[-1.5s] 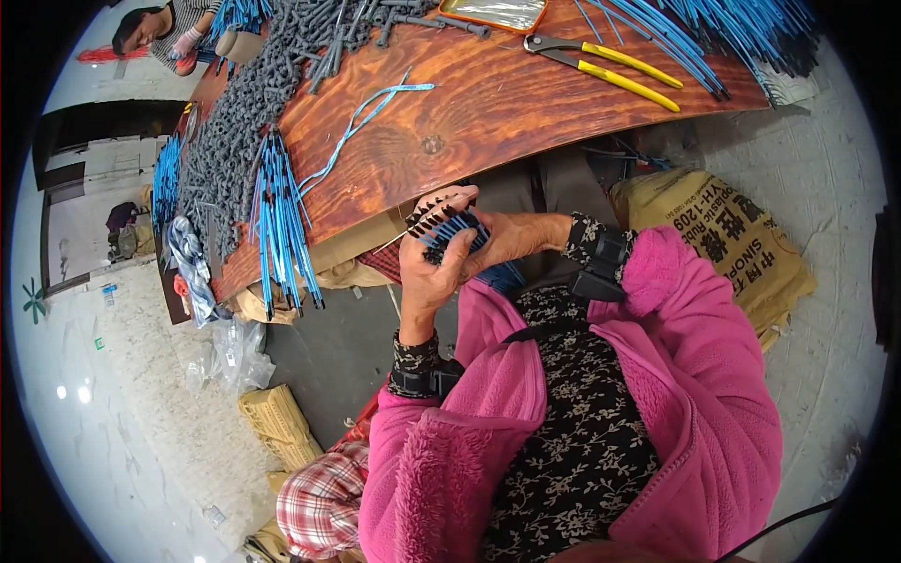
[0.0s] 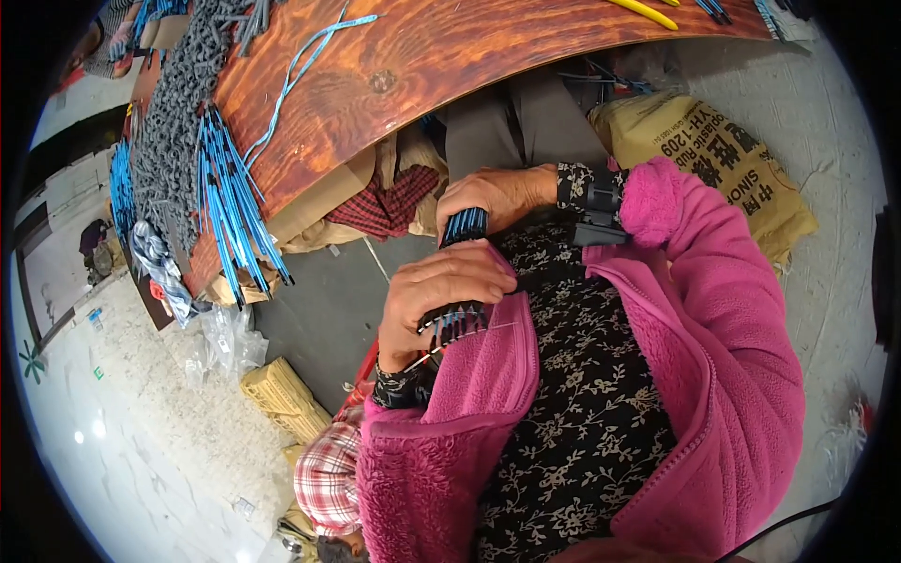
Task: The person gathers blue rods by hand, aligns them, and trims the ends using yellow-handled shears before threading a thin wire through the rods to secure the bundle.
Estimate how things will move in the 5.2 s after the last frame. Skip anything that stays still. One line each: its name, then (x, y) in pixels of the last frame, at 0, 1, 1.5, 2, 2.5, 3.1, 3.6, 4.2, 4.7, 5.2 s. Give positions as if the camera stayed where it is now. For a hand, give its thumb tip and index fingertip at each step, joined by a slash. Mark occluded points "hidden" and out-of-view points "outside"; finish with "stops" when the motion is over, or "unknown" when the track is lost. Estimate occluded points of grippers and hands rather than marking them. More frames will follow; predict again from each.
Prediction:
bundle of blue rods with black tips: (459, 274) (489, 295) (483, 286) (494, 284) (502, 285) (500, 286) (494, 276) (495, 288) (501, 293) (502, 290)
left hand: (464, 340)/(495, 296) (515, 314)/(525, 285) (503, 296)/(507, 282) (516, 301)/(520, 282) (525, 312)/(532, 288) (523, 311)/(530, 289) (524, 312)/(529, 289) (523, 324)/(532, 303) (519, 321)/(540, 295) (431, 220)/(448, 205)
right hand: (469, 249)/(445, 234) (486, 250)/(459, 239) (486, 222)/(454, 201) (496, 226)/(458, 207) (501, 230)/(461, 215) (508, 247)/(452, 229) (514, 233)/(453, 222) (450, 227)/(454, 240) (454, 229)/(464, 240) (450, 235)/(447, 243)

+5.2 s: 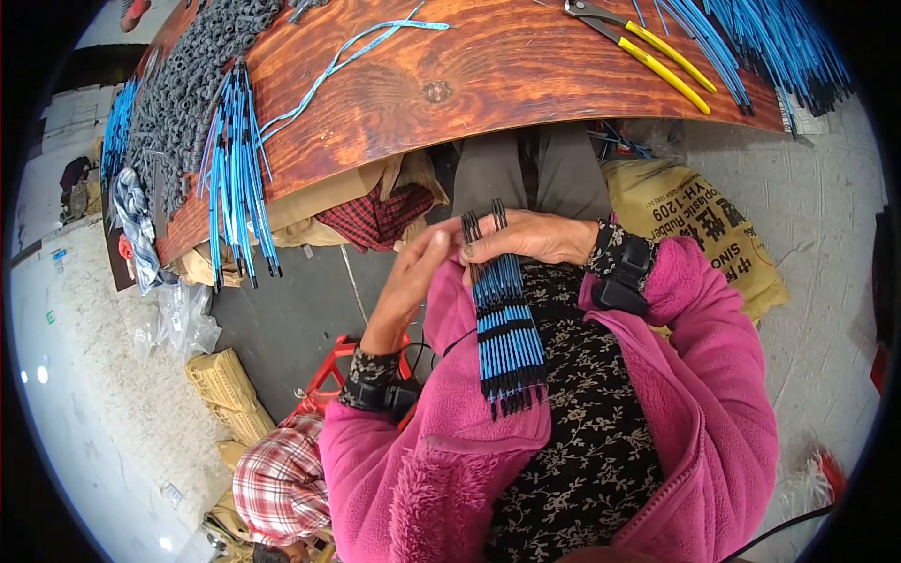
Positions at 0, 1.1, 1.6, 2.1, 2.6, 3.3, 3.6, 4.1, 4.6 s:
bundle of blue rods with black tips: (503, 317) (503, 310) (505, 311) (501, 311) (498, 293) (503, 298) stops
left hand: (446, 235)/(462, 224) (489, 214)/(509, 209) (500, 215)/(520, 217) (498, 214)/(514, 207) (501, 209)/(517, 208) (507, 202)/(524, 204) (505, 204)/(524, 204) stops
right hand: (468, 254)/(459, 261) (494, 273)/(481, 261) (469, 183)/(440, 172) (454, 244)/(419, 223) outside outside (522, 133)/(506, 132) (544, 195)/(521, 188) (542, 194)/(520, 190)

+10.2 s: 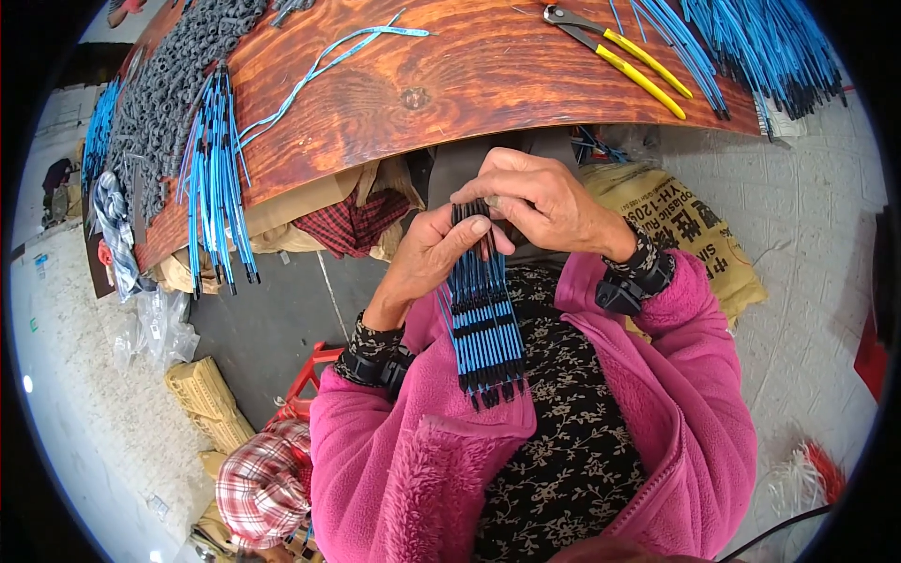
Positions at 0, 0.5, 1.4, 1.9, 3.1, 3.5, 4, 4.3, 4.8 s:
thin metal wire: (470, 201) (467, 201) (457, 198) (450, 202) (444, 198) (430, 196) hidden hidden hidden
left hand: (482, 216)/(498, 226) (480, 206)/(503, 224) (480, 208)/(496, 226) (482, 209)/(497, 227) (472, 222)/(489, 229) (452, 231)/(469, 232) (481, 294)/(492, 293) (492, 309)/(496, 307) (477, 278)/(483, 272)
right hand: (505, 196)/(474, 193) (504, 197)/(476, 193) (508, 187)/(502, 183) (503, 194)/(500, 189) (492, 174)/(478, 186) (508, 223)/(500, 220) (498, 222)/(483, 222) (496, 202)/(480, 198) (472, 267)/(455, 274)

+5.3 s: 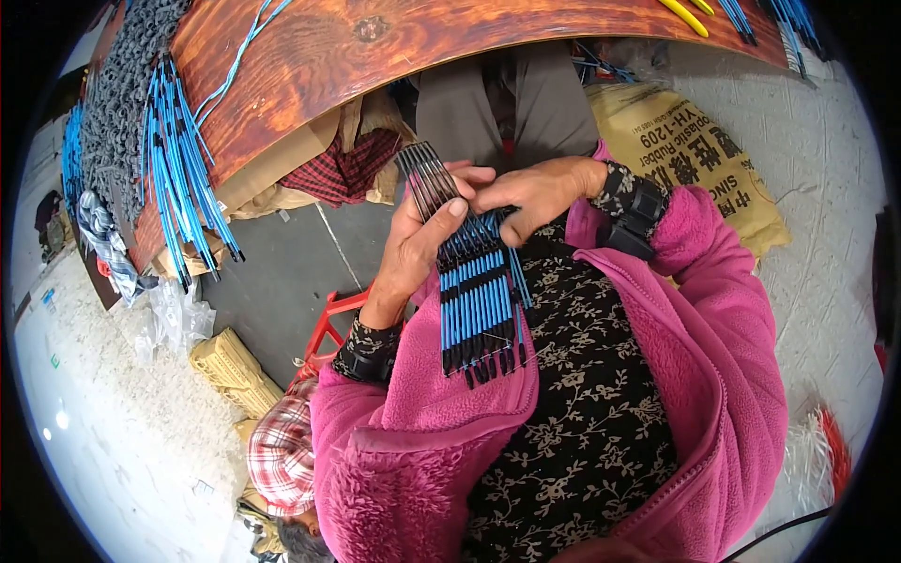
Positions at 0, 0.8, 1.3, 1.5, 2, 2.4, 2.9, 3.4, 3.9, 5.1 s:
bundle of blue rods with black tips: (473, 273) (471, 273) (472, 270) (473, 267) (470, 258) (458, 238) (447, 230) (445, 237) (438, 220) (393, 156)
thin metal wire: (403, 146) hidden hidden hidden hidden (427, 127) (420, 122) (426, 124) hidden hidden
left hand: (463, 203)/(470, 192) (447, 202)/(406, 146) (444, 266)/(499, 235) (443, 269)/(509, 238) (446, 324)/(500, 262) (456, 313)/(490, 217) (456, 316)/(471, 199) (455, 307)/(475, 226) (449, 289)/(454, 193) (393, 132)/(389, 93)
right hand: (506, 257)/(462, 233) (518, 296)/(452, 244) (510, 287)/(462, 241) (501, 277)/(474, 244) (485, 254)/(447, 217) (469, 225)/(445, 207) (459, 215)/(428, 196) (474, 246)/(440, 208) (456, 216)/(430, 194) (419, 144)/(404, 161)

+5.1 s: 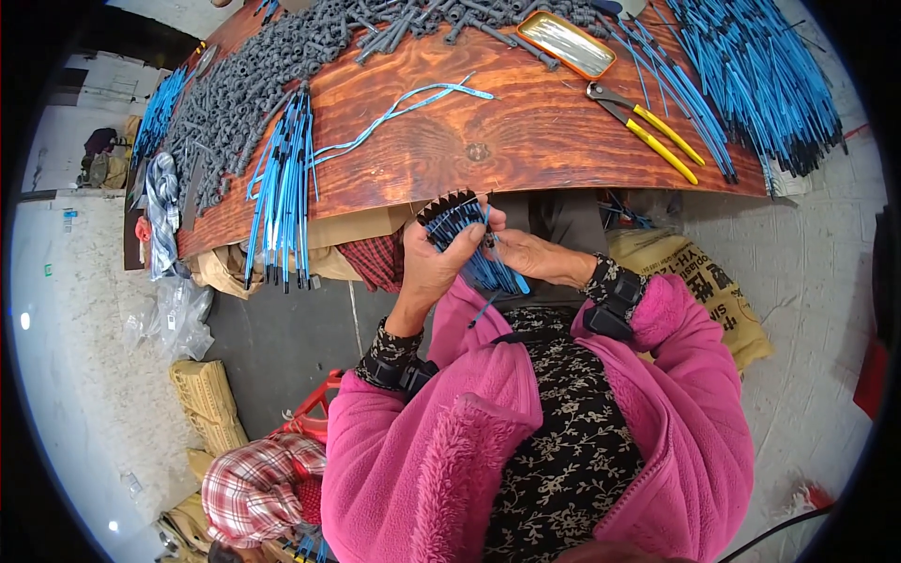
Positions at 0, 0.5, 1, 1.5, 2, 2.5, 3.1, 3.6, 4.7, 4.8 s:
bundle of blue rods with black tips: (470, 245) (466, 251) (470, 249) (469, 247) (476, 249) (486, 250) (492, 241) (495, 254) stops
left hand: (481, 226)/(482, 199) (470, 230)/(467, 207) (475, 228)/(470, 209) (480, 228)/(478, 212) (491, 226)/(487, 208) (491, 222)/(487, 208) (492, 210)/(485, 198) (503, 215)/(494, 211) (497, 223)/(492, 205) (496, 224)/(495, 207)
right hand: (492, 240)/(468, 255) (488, 254)/(501, 238) (484, 213)/(483, 199) (478, 216)/(482, 206) (481, 213)/(483, 201) (489, 198)/(493, 193) (477, 197)/(492, 174) (473, 213)/(490, 181) (456, 203)/(467, 186) (457, 202)/(466, 185)

